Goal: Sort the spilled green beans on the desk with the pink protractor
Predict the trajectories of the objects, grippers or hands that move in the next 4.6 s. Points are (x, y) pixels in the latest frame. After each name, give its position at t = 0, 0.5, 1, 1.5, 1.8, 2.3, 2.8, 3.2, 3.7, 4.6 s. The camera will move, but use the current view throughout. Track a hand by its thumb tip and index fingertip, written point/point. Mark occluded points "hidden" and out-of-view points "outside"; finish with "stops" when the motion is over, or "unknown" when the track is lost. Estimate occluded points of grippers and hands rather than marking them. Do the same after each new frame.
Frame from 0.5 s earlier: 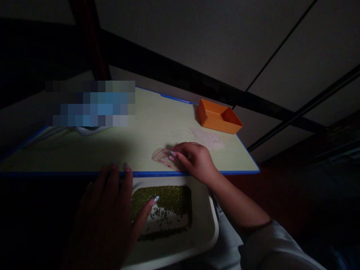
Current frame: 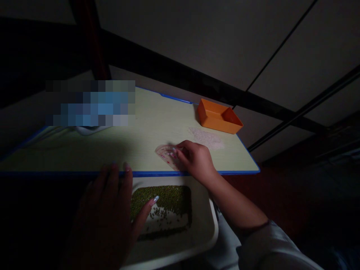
pink protractor: (167, 155) (177, 153) (186, 146) (172, 153) (183, 151) (172, 153) (192, 142) (192, 137) (170, 144) (153, 159)
single green bean: (165, 148) (165, 148) (165, 148) (165, 148) (165, 148) (165, 148) (165, 148) (165, 148) (156, 153) hidden
left hand: (152, 202)/(130, 167) (152, 201)/(133, 165) (152, 202)/(133, 166) (151, 202)/(131, 167) (151, 202)/(131, 166) (151, 202)/(132, 166) (152, 200)/(132, 166) (153, 199)/(133, 168) (151, 201)/(130, 167) (146, 201)/(120, 169)
right hand: (176, 151)/(176, 150) (185, 150)/(185, 149) (193, 142)/(193, 141) (181, 148)/(180, 147) (191, 147)/(190, 147) (182, 148)/(181, 148) (199, 139)/(199, 139) (201, 135)/(199, 134) (179, 138)/(176, 138) (158, 151)/(155, 152)

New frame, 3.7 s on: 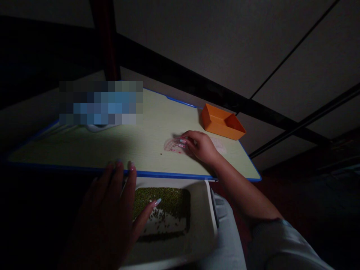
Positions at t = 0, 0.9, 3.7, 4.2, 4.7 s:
pink protractor: (174, 146) (157, 160) (177, 140) stops
white plastic tub of green beans: (163, 222) (163, 222) (148, 211) outside outside
left hand: (153, 202)/(136, 166) (148, 202)/(125, 167) (104, 215)/(94, 200) outside outside
right hand: (184, 141)/(181, 140) (162, 153)/(160, 153) (185, 137)/(184, 138) stops

